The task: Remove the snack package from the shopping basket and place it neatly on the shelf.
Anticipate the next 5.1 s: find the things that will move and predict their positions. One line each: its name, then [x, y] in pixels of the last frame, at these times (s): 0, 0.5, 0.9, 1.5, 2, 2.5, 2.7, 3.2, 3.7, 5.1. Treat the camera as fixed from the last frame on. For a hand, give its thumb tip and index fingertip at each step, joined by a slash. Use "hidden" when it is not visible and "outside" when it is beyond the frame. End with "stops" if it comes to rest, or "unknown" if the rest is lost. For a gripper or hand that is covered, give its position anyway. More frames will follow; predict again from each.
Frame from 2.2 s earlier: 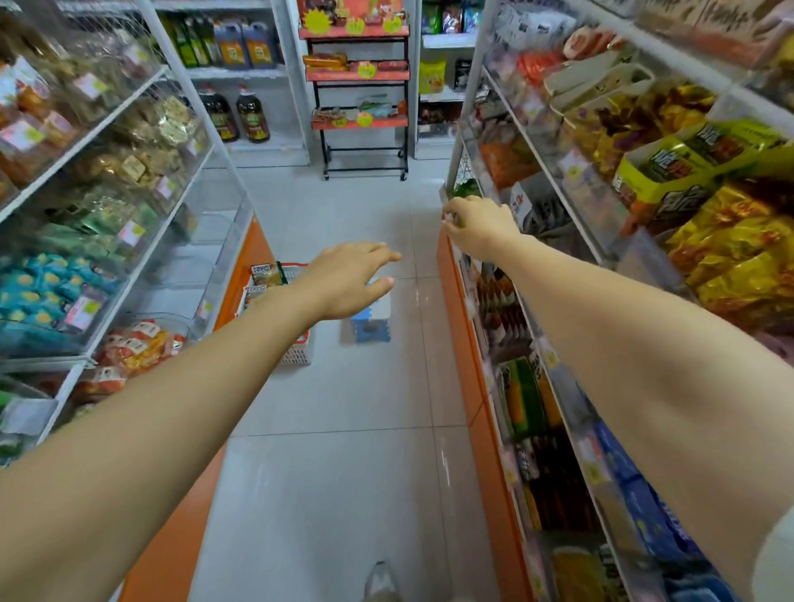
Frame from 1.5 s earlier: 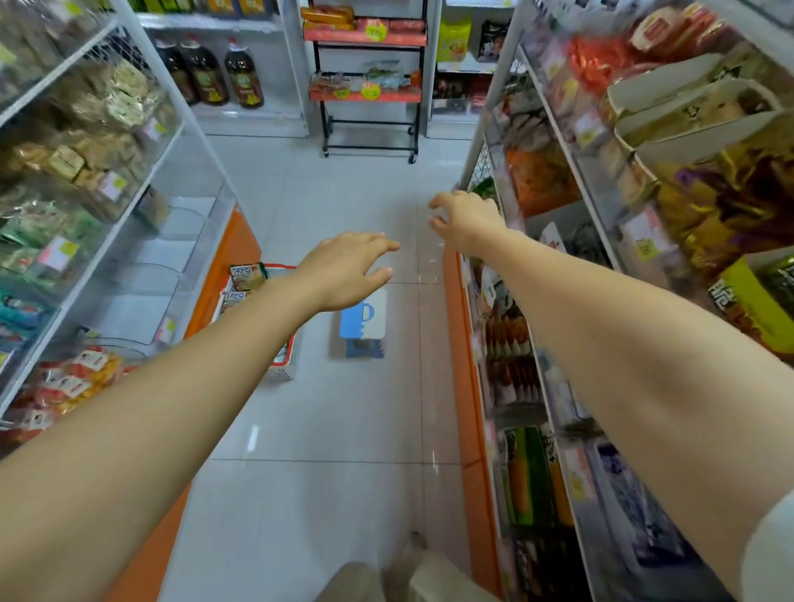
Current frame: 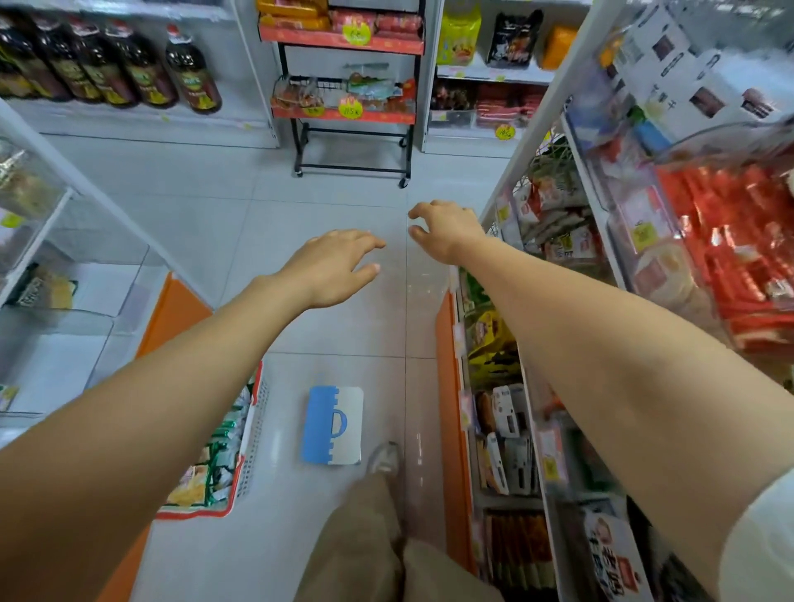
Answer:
large green and yellow biscuit pack: hidden hidden hidden hidden hidden [152, 399] [152, 399] [152, 399] [161, 426] [111, 357]
left hand: [377, 262]/[381, 238] [360, 160]/[365, 146] [316, 114]/[315, 108] [208, 85]/[203, 82] [118, 121]/[109, 122] [109, 225]/[104, 237] [122, 283]/[113, 293] [172, 380]/[161, 390] [181, 417]/[178, 425] [101, 361]/[100, 370]
right hand: [412, 221]/[414, 210] [385, 140]/[388, 135] [333, 92]/[331, 90] [213, 65]/[209, 66] [106, 107]/[101, 112] [87, 217]/[83, 229] [95, 270]/[91, 282] [148, 368]/[145, 376] [163, 419]/[147, 410] [107, 345]/[81, 355]

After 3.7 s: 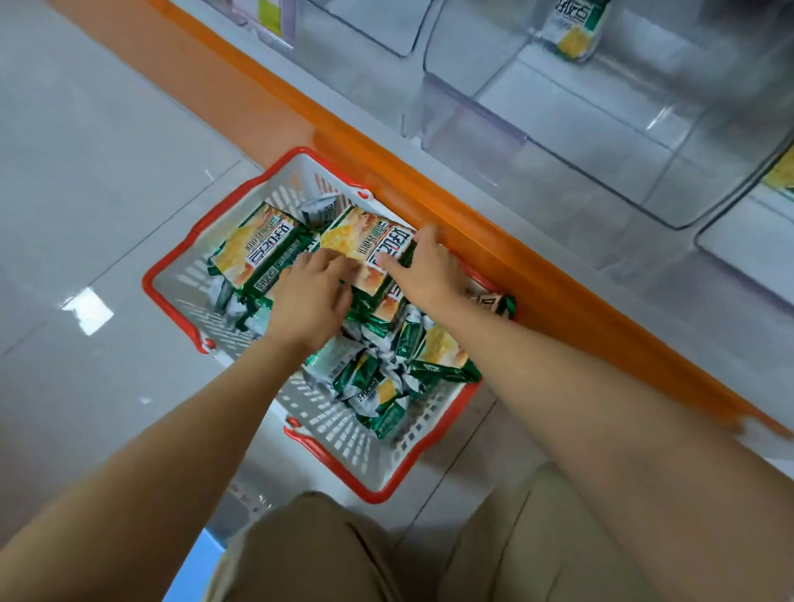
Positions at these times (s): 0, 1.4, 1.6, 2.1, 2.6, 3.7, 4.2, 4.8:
large green and yellow biscuit pack: [365, 246] [526, 159] [770, 99] outside outside outside stops
large green and yellow biscuit pack: [386, 302] [386, 302] [386, 302] [386, 302] [386, 302] [386, 302] [386, 302] [361, 286]
left hand: [348, 283]/[352, 272] [496, 74]/[462, 78] outside outside outside outside/[789, 117] [355, 268]/[352, 245] [271, 358]/[261, 323]
right hand: [378, 253]/[420, 238] [580, 133]/[573, 28] outside outside outside outside [431, 204]/[435, 183] [364, 310]/[419, 269]

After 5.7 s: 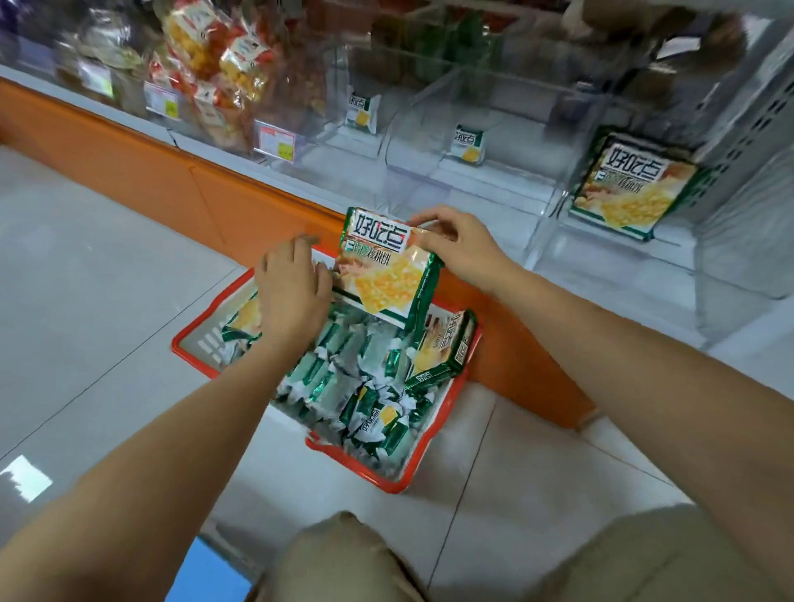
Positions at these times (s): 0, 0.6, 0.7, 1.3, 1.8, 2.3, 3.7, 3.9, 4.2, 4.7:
large green and yellow biscuit pack: [387, 267] [719, 135] [713, 157] [634, 193] [651, 189] stops
large green and yellow biscuit pack: [440, 350] [440, 350] [440, 350] [440, 350] [440, 350] [440, 350] [686, 125] [704, 189] [650, 220] [617, 213]
left hand: [317, 263]/[314, 242] [596, 194]/[585, 153] [591, 202]/[582, 158] [579, 205]/[585, 157] [567, 207]/[571, 156] [391, 322]/[388, 297] [552, 204]/[544, 161] [588, 217]/[583, 166] [588, 220]/[584, 167] [583, 219]/[577, 173]
right hand: [415, 234]/[408, 224] [771, 114]/[746, 107] [760, 132]/[733, 127] [665, 185]/[650, 167] [654, 140]/[651, 118] [440, 263]/[443, 259] [740, 86]/[727, 62] [742, 154]/[735, 138] [679, 197]/[675, 182] [653, 195]/[651, 184]

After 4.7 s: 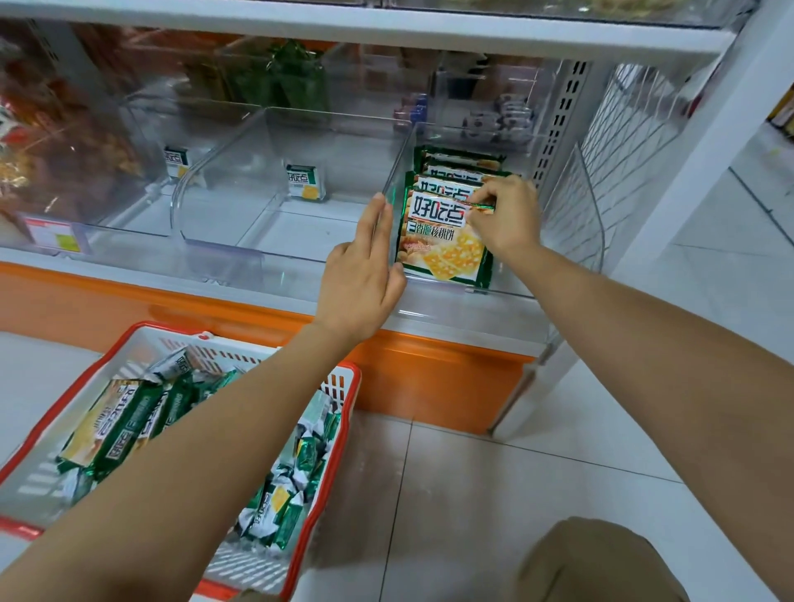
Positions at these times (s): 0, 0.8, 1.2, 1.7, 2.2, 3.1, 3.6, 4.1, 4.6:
large green and yellow biscuit pack: [159, 416] [159, 416] [159, 416] [148, 430] [144, 426] [257, 255] [456, 193] [457, 242] [450, 265]
left hand: [399, 261]/[385, 212] [284, 324]/[284, 288] [154, 482]/[140, 445] [98, 536]/[76, 500] [99, 536]/[79, 498] [234, 270]/[200, 233] [393, 263]/[370, 200] [398, 278]/[375, 212] [400, 276]/[378, 211]
right hand: [473, 213]/[469, 202] [314, 225]/[307, 221] [199, 398]/[210, 383] [132, 436]/[174, 392] [153, 424]/[168, 381] [308, 228]/[272, 192] [513, 175]/[486, 141] [492, 221]/[465, 204] [473, 225]/[456, 205]

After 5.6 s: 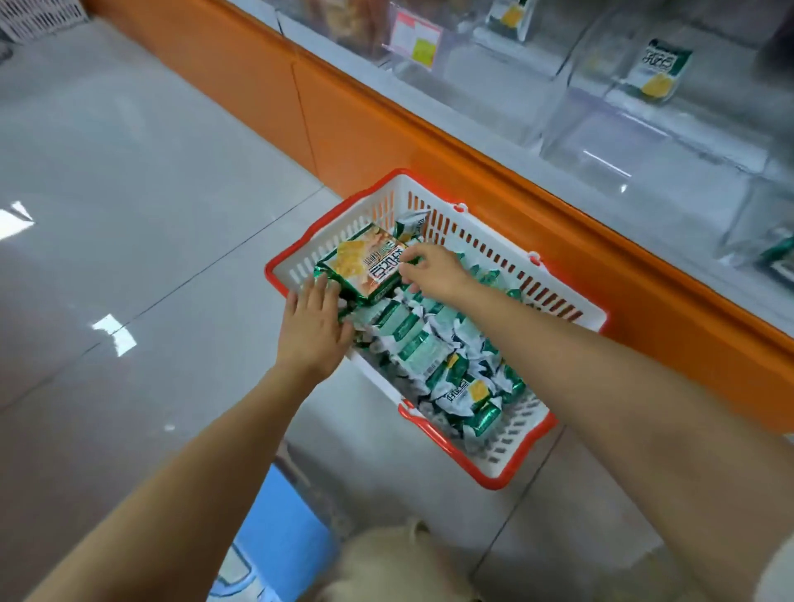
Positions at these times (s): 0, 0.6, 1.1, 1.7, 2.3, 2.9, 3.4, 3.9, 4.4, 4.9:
large green and yellow biscuit pack: [365, 261] [367, 257] [408, 245] outside outside outside outside stops
small green and white snack packet: hidden hidden hidden hidden hidden hidden hidden hidden [503, 309] [548, 240]
left hand: [352, 314]/[336, 278] [347, 320]/[323, 280] [356, 304]/[334, 266] [722, 190]/[740, 98] outside outside [565, 289]/[570, 233] [395, 369]/[376, 334] [404, 376]/[380, 333] [441, 333]/[430, 292]
right hand: [399, 266]/[401, 261] [363, 278]/[403, 261] [429, 250]/[437, 225] outside outside outside [666, 224]/[645, 215] [467, 338]/[489, 309] [496, 323]/[508, 300] [570, 228]/[556, 210]

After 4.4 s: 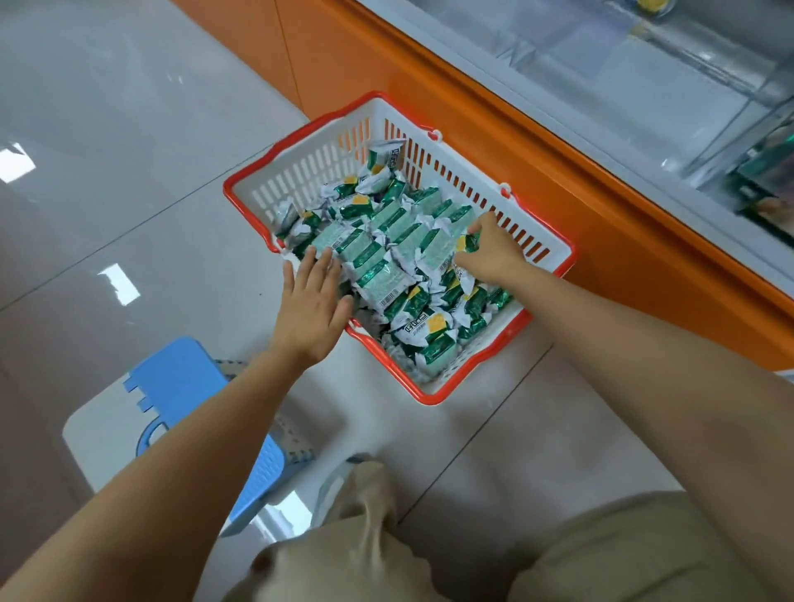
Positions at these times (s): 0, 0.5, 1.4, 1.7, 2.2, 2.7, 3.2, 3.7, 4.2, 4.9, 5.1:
small green and white snack packet: [468, 242] [498, 137] outside outside outside outside outside outside outside stops
left hand: [352, 294]/[336, 256] [387, 249]/[383, 210] outside outside outside outside outside outside outside [429, 66]/[468, 11] [409, 130]/[440, 93]
right hand: [457, 254]/[473, 233] [517, 129]/[504, 109] outside outside outside outside [647, 1]/outside [653, 1]/outside outside [486, 80]/[483, 92] [470, 151]/[476, 150]

